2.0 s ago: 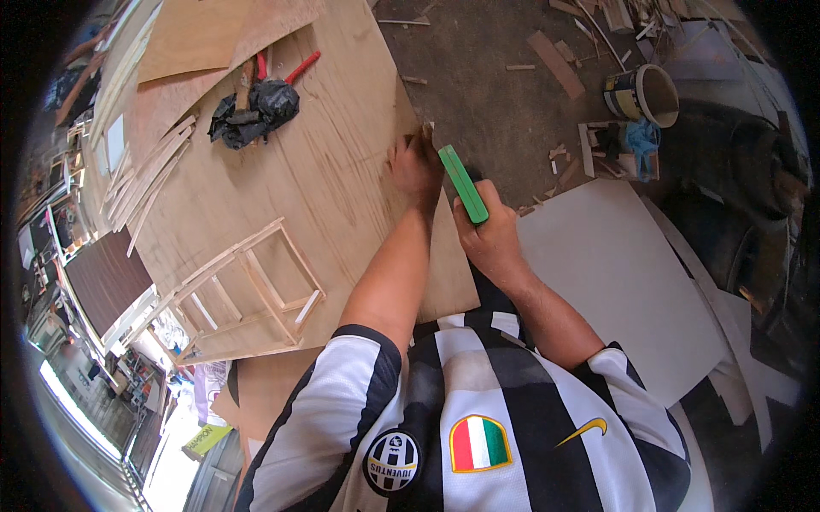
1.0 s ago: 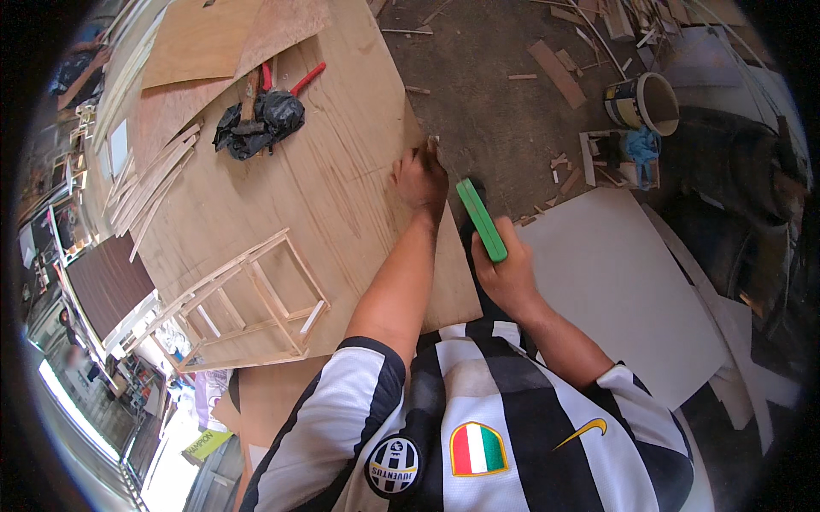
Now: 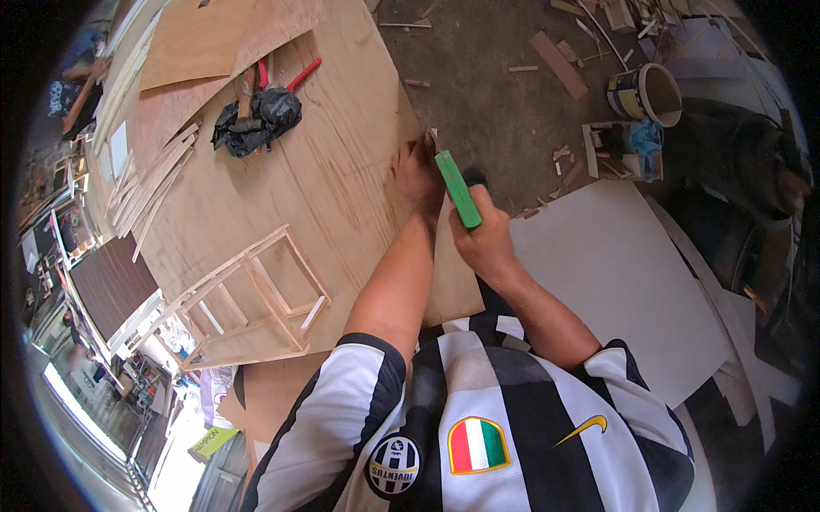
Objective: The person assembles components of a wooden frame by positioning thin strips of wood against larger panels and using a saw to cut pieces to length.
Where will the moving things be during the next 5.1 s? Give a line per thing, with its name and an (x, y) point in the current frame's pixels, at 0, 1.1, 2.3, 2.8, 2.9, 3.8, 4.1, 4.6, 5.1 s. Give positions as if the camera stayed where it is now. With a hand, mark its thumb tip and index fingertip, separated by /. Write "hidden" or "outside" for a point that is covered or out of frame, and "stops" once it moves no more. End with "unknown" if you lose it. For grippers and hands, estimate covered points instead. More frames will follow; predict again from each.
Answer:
hand saw with green handle: (456, 187) (460, 176) (493, 189) (426, 161) (408, 170) (367, 202) stops
short white-faced wood strip: (429, 138) (431, 134) (427, 195) (399, 207) (394, 216) (405, 275) (411, 243) (429, 270) (377, 284)
small wood offcut: hidden hidden (475, 125) (421, 127) (400, 137) (380, 173) (382, 166) (453, 163) hidden
left hand: (431, 141)/(429, 139) (433, 144)/(430, 140) (430, 145)/(415, 136) (366, 162)/(381, 162) (359, 174)/(373, 172) (387, 225)/(385, 231) (433, 234)/(415, 244) (423, 227)/(412, 236) (345, 259)/(348, 259)
right hand: (458, 206)/(468, 207) (458, 194)/(467, 190) (492, 209)/(502, 205) (488, 231)/(482, 221) (479, 231)/(471, 225) (400, 197)/(394, 178) (383, 172)/(377, 157) (445, 177)/(452, 153) (398, 206)/(394, 178)

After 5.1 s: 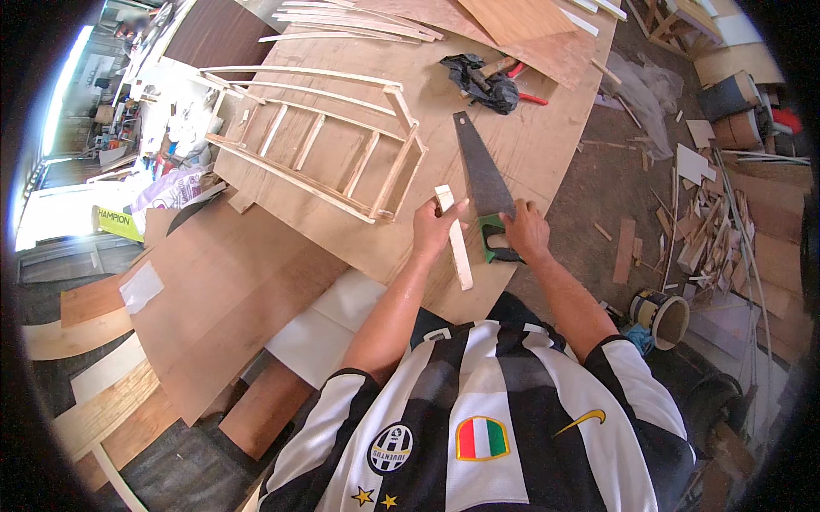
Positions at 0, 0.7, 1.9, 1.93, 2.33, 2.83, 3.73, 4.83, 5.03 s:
short white-faced wood strip: (456, 239) (410, 194) (398, 157) (398, 156) (391, 159) (392, 156) (392, 154) (382, 161) (380, 164)
wooden slat frame: (318, 141) (318, 141) (318, 141) (318, 141) (318, 141) (318, 141) (318, 141) (306, 124) (304, 124)
left hand: (461, 204)/(456, 208) (413, 170)/(414, 162) (382, 201)/(387, 193) (381, 201)/(386, 193) (376, 203)/(381, 196) (377, 199)/(379, 194) (377, 203)/(378, 197) (359, 188)/(354, 174) (294, 176)/(282, 176)
right hand: (504, 216)/(517, 200) (412, 197)/(424, 183) (398, 151)/(410, 140) (397, 151)/(409, 140) (390, 154)/(403, 143) (390, 150)/(402, 139) (398, 136)/(420, 121) (393, 97)/(407, 82) (392, 98)/(402, 78)

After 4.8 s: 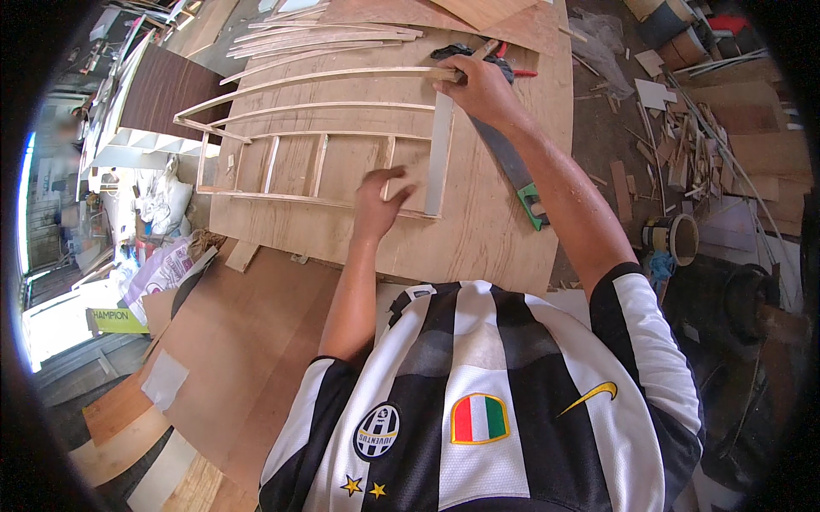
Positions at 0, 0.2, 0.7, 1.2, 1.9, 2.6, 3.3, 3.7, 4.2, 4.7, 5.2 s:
short white-faced wood strip: (439, 151) (430, 156) (421, 161) (412, 189) (414, 244) (413, 260) (439, 243) (435, 243) (439, 244) (443, 244) (447, 249)
wooden slat frame: (320, 141) (315, 142) (319, 147) (318, 153) (331, 156) (334, 172) (349, 172) (348, 192) (357, 194) (359, 202) (357, 207)
left hand: (409, 189)/(396, 177) (325, 198)/(308, 202) (292, 197)/(310, 188) (259, 165)/(273, 166) (305, 127)/(307, 145) (312, 142)/(314, 160) (323, 161)/(308, 170) (446, 263)/(419, 275) (424, 238)/(393, 254) (423, 238)/(396, 251) (418, 235)/(389, 258)
right hand: (440, 85)/(446, 69) (439, 86)/(440, 66) (445, 85)/(447, 66) (462, 116)/(461, 118) (455, 218)/(449, 222) (447, 235)/(445, 240) (461, 217)/(462, 223) (458, 215)/(459, 221) (463, 212)/(468, 214) (469, 225)/(460, 215) (464, 225)/(456, 215)

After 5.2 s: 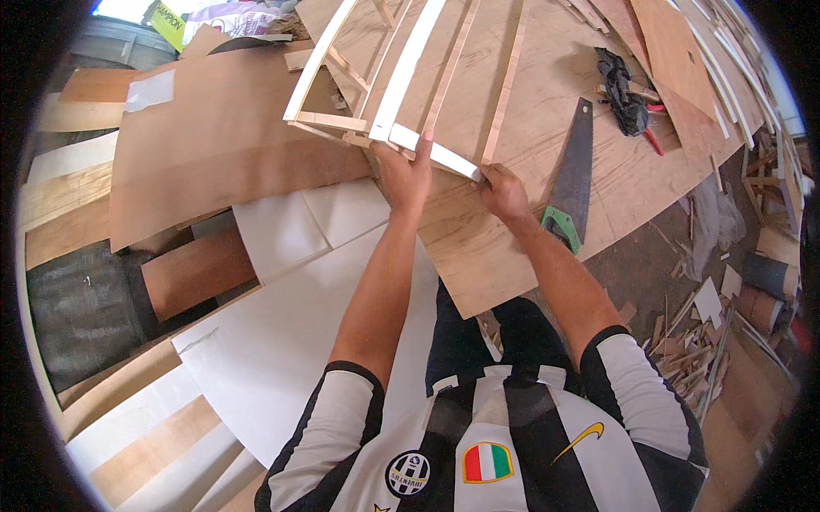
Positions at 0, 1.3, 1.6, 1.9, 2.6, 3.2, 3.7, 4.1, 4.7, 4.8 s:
short white-faced wood strip: (436, 152) (436, 153) (436, 153) (435, 153) (436, 154) (441, 154) (452, 155) stops
wooden slat frame: (410, 70) (404, 74) (407, 80) (409, 74) (412, 68) (424, 51) (448, 28) stops
large reddish plywood sheet: (653, 79) (653, 79) (653, 79) (653, 79) (653, 79) (653, 79) (647, 76) (663, 74) (666, 71) (674, 82)
left hand: (430, 133)/(387, 130) (421, 132)/(381, 135) (425, 133)/(385, 135) (429, 133)/(386, 135) (423, 136)/(383, 134) (464, 198)/(415, 193) (625, 156)/(608, 148) (659, 115)/(650, 123) (645, 97)/(645, 103) (650, 85)/(651, 94)
right hand: (478, 184)/(480, 168) (478, 185)/(480, 172) (479, 185)/(482, 174) (482, 184)/(484, 171) (479, 185)/(482, 170) (491, 186)/(500, 161) (689, 159)/(687, 167) (702, 137)/(704, 145) (707, 97)/(711, 109) (713, 101)/(715, 110)

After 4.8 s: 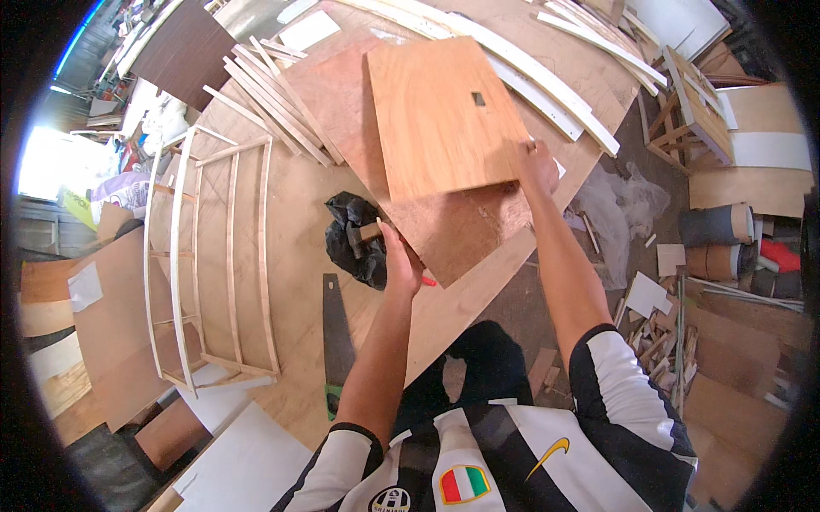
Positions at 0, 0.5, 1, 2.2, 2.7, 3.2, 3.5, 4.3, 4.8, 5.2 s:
hand saw with green handle: (337, 346) (337, 346) (337, 346) (337, 346) (337, 346) (337, 346) (337, 346) (337, 353) (344, 351) (339, 316)
orange plywood panel with cutout: (446, 118) (426, 153) (503, 76) stops
large reddish plywood sheet: (404, 205) (354, 54) (543, 143) (545, 131) stops
hammer with wooden handle: (368, 233) (368, 233) (368, 233) (368, 233) (368, 233) (368, 233) (368, 233) (380, 232) (372, 259) (372, 208)
left hand: (382, 222)/(408, 210) (436, 213)/(425, 211) (504, 115)/(482, 116) (422, 227)/(402, 210) (422, 169)/(417, 172) (425, 177)/(420, 174) (429, 187)/(426, 186) (348, 386)/(346, 389) (345, 404)/(350, 410) (349, 381)/(355, 384)
right hand: (520, 144)/(532, 148) (520, 159)/(530, 152) (559, 100)/(565, 90) (477, 176)/(476, 166) (454, 198)/(453, 194) (443, 182)/(447, 179) (436, 176)/(439, 179) (409, 235)/(411, 214) (393, 282)/(402, 260) (388, 236)/(398, 218)

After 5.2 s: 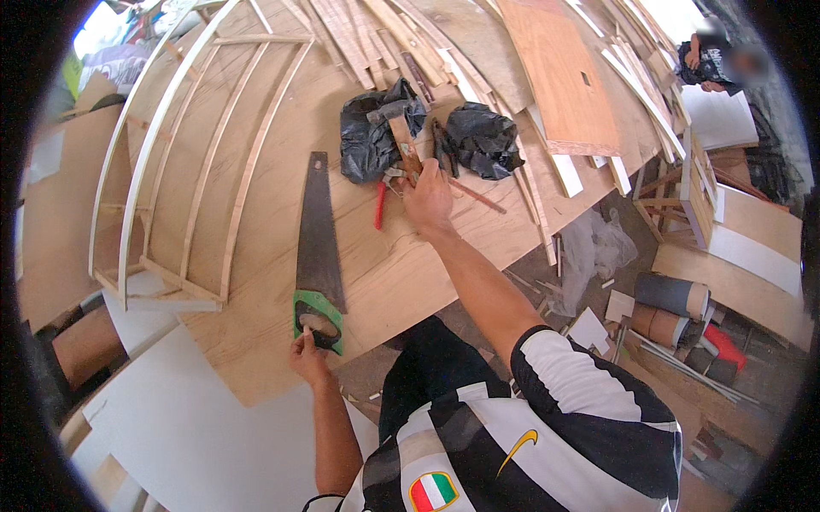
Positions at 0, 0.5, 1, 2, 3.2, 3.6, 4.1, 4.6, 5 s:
hand saw with green handle: (318, 252) (329, 221) stops
short white-faced wood strip: (173, 305) (173, 305) (173, 305) (176, 286) (186, 270) stops
wooden slat frame: (192, 160) (192, 160) (192, 160) (205, 227) (187, 247) (176, 261) (176, 261) (177, 254) (179, 252)
hammer with wooden handle: (407, 146) (349, 210) (279, 290) (254, 321) stops
left hand: (305, 329)/(309, 333) (314, 306)/(317, 308) (245, 338)/(242, 335) (231, 315)/(224, 317) (232, 314)/(226, 315) (233, 319)/(229, 317) (226, 313)/(209, 304) (226, 299)/(217, 281) (230, 296)/(225, 280)
right hand: (403, 182)/(423, 168) (355, 239)/(369, 220) (296, 310)/(308, 293) (232, 302)/(229, 285) (234, 297)/(233, 283) (234, 321)/(234, 311) (243, 310)/(242, 305) (241, 306)/(236, 301) (239, 304)/(235, 299)

